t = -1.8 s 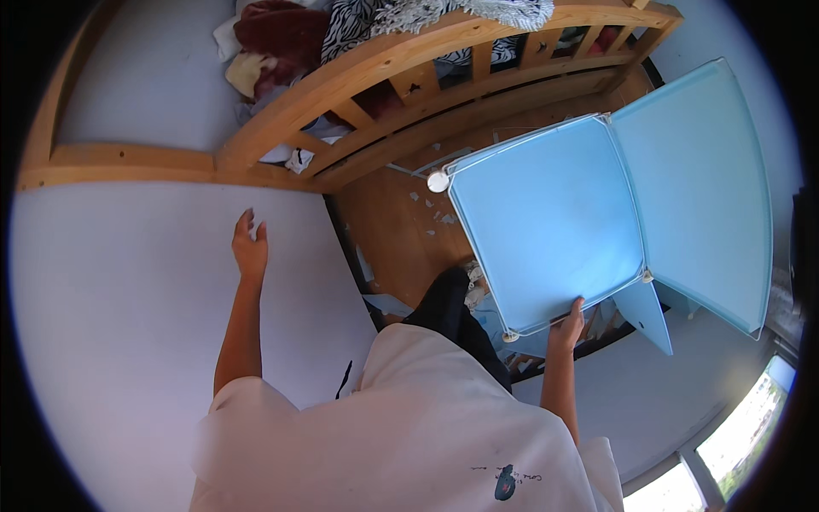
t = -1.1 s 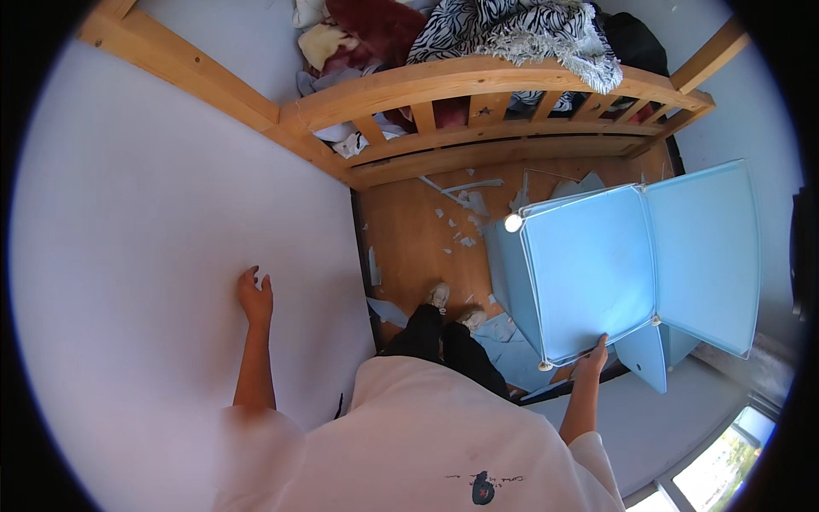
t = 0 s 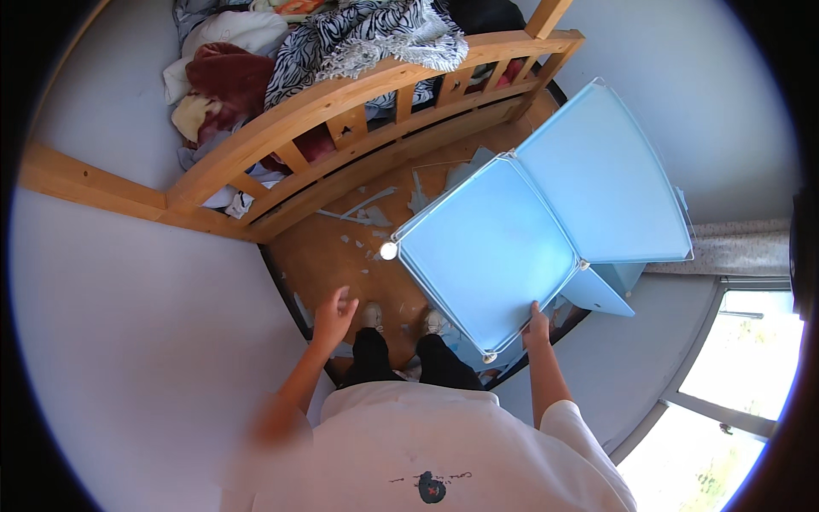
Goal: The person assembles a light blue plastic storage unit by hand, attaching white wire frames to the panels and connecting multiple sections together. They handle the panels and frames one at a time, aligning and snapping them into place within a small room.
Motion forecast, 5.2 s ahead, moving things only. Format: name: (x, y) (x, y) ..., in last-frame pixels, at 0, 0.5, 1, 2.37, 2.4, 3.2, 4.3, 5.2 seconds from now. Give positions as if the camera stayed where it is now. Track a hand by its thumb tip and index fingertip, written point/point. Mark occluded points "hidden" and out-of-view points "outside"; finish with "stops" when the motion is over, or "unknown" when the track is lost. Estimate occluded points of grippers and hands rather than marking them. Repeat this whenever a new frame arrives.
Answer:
light blue cube storage unit: (518, 243) (519, 231) (511, 233) (477, 253) (477, 253) (498, 229) (507, 226) (518, 226)
left hand: (356, 303)/(346, 288) (431, 212)/(419, 201) (405, 211)/(398, 205) (350, 292)/(316, 286) (340, 298)/(306, 297) (321, 287)/(308, 273) (431, 289)/(424, 256) unknown
right hand: (534, 303)/(526, 304) (562, 264)/(558, 262) (549, 275)/(546, 272) (521, 295)/(536, 289) (518, 296)/(536, 289) (501, 315)/(495, 315) (563, 277)/(554, 284) (559, 243)/(548, 242)

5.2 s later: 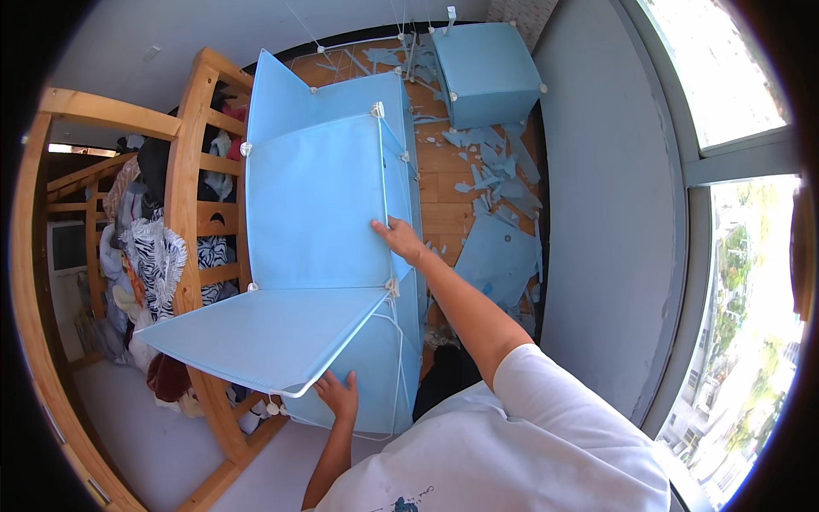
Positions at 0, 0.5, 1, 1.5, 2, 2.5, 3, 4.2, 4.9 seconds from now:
light blue cube storage unit: (326, 269) (324, 270) (326, 267) (334, 265) (332, 239) (333, 237) (330, 236) (330, 268) (330, 268)
right hand: (372, 221)/(378, 217) (369, 221)/(376, 215) (376, 215)/(395, 201) (480, 296)/(490, 286) (512, 393)/(516, 387) (517, 409)/(521, 405) (522, 400)/(525, 396) (518, 356)/(514, 355) (502, 327)/(499, 327)

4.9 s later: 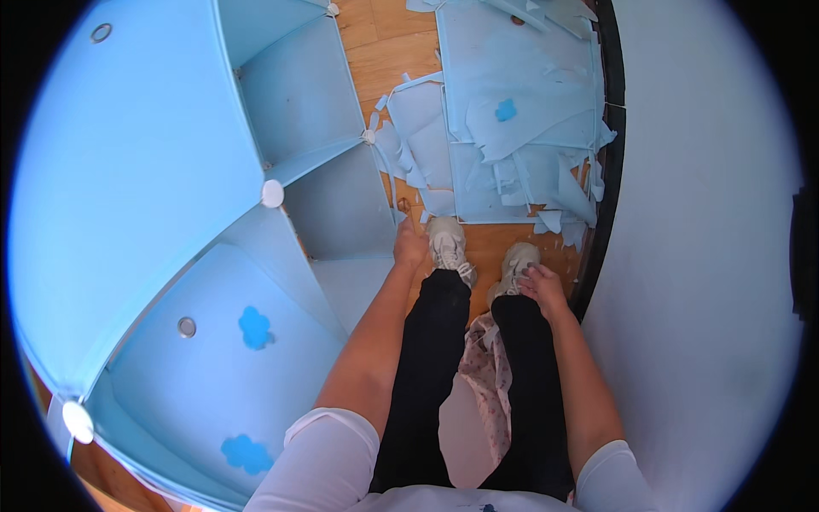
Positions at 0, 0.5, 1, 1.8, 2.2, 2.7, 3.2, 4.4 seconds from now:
cracked blue panel with wire frame: (512, 186) (512, 186) (509, 176) (514, 155) (496, 175) outside hidden hidden
narrow torn blue panel remnant on frame: (422, 141) (422, 141) (420, 128) (428, 108) (410, 115) (349, 110) hidden hidden
left hand: (429, 232)/(410, 217) (429, 199)/(409, 185) (436, 186)/(423, 178) (454, 161)/(454, 156) (435, 187)/(443, 181) (371, 295)/(414, 284) outside unknown
right hand: (531, 270)/(527, 266) (523, 231)/(526, 234) (524, 208)/(520, 213) (545, 195)/(532, 193) (546, 236)/(533, 229) (575, 410)/(557, 396) outside outside/(638, 510)

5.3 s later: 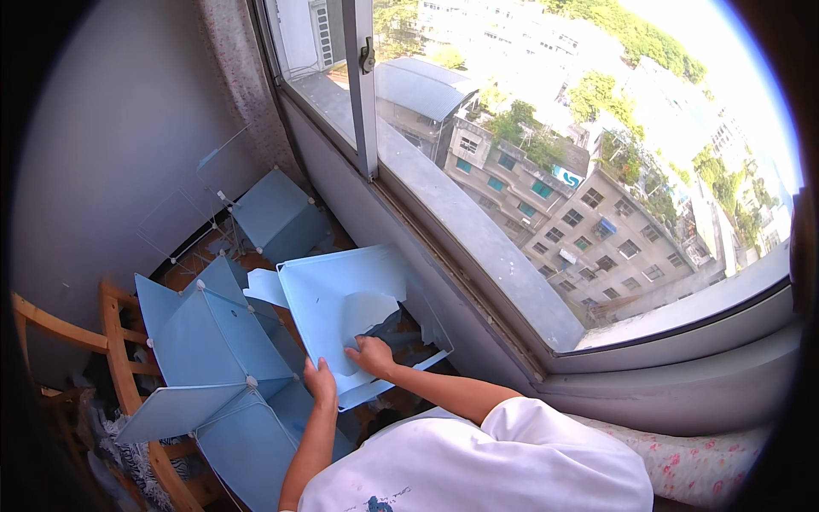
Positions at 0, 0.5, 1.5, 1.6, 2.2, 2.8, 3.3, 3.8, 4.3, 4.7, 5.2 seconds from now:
cracked blue panel with wire frame: (352, 314) (357, 309) (376, 322) (378, 321) (376, 328) (386, 330) (389, 343) (379, 355) (380, 366) stops
narrow torn blue panel remnant on frame: (271, 292) (292, 299) (295, 296) (296, 290) (287, 282) (303, 263) (294, 245) (309, 235) (300, 247) (305, 251) (305, 232)
left hand: (321, 358)/(317, 349) (338, 349)/(323, 335) (337, 326)/(338, 330) (340, 324)/(332, 327) (328, 305)/(331, 311) (338, 301)/(335, 307) (336, 298)/(332, 304) (347, 301)/(348, 311) (335, 301)/(337, 314) (339, 297)/(341, 309) (343, 290)/(339, 300)
right hand: (346, 349)/(358, 346) (357, 335)/(359, 333) (372, 343)/(373, 342) (374, 342)/(376, 342) (377, 355)/(385, 356) (383, 353)/(394, 355) (411, 357)/(426, 353) (362, 314)/(359, 306) (347, 328)/(346, 318) (355, 321)/(354, 316) (356, 320)/(351, 318)

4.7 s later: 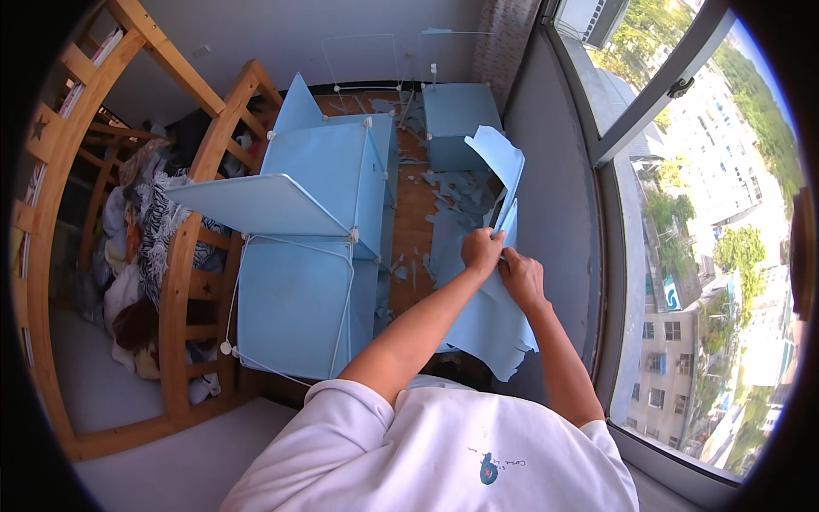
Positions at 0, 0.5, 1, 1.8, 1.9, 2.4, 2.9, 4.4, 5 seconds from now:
cracked blue panel with wire frame: (493, 314) (485, 314) (487, 303) (496, 289) (486, 293) (486, 290) (486, 291) (489, 284) (483, 289)
narrow torn blue panel remnant on frame: (504, 173) (517, 159) (507, 150) (505, 161) (508, 162) (501, 168) (514, 211) (515, 214) (506, 229)
left hand: (501, 233)/(492, 242) (511, 231)/(496, 235) (509, 214)/(497, 222) (505, 225)/(502, 223) (501, 221)/(502, 224) (482, 222)/(488, 222) (468, 267)/(459, 260) (465, 258)/(464, 245) (466, 263)/(468, 251)
right hand: (503, 263)/(506, 259) (498, 262)/(494, 257) (509, 257)/(500, 249) (493, 256)/(494, 255) (489, 259)/(492, 256) (503, 257)/(504, 251) (506, 245)/(504, 243) (529, 218)/(533, 205) (543, 216)/(541, 201)

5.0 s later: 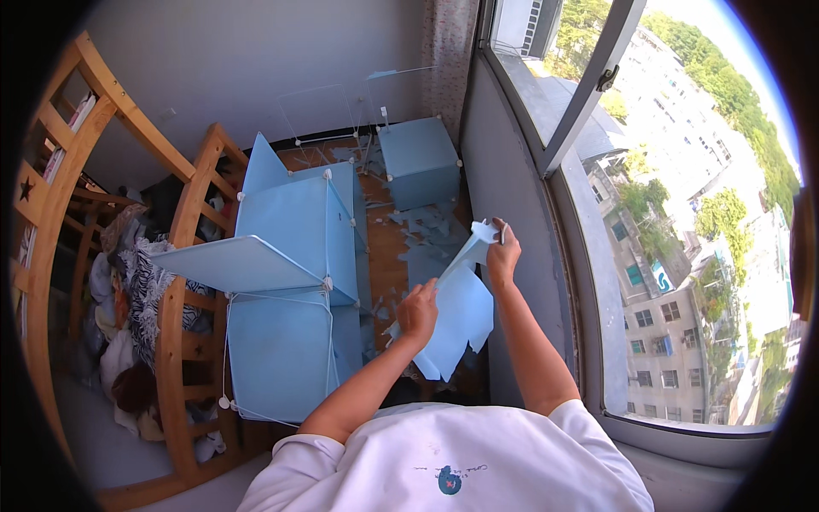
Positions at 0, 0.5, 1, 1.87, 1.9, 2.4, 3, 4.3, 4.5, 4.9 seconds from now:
narrow torn blue panel remnant on frame: (467, 253) (476, 254) (465, 254) (458, 250) (461, 248) (458, 256) (458, 252) (460, 269) (445, 257) (426, 268)
left hand: (434, 292)/(434, 281) (444, 288)/(436, 281) (439, 286)/(432, 280) (430, 283)/(424, 277) (429, 283)/(424, 278) (434, 290)/(427, 284) (432, 293)/(427, 290) (451, 307)/(446, 305) (444, 289)/(438, 290) (448, 294)/(442, 294)
right hand: (500, 234)/(497, 221) (490, 229)/(504, 226) (490, 224)/(497, 226) (500, 232)/(505, 235) (501, 233)/(509, 237) (474, 226)/(479, 239) (485, 221)/(473, 233) (475, 236)/(488, 244) (451, 258)/(463, 264) (463, 240)/(468, 247)

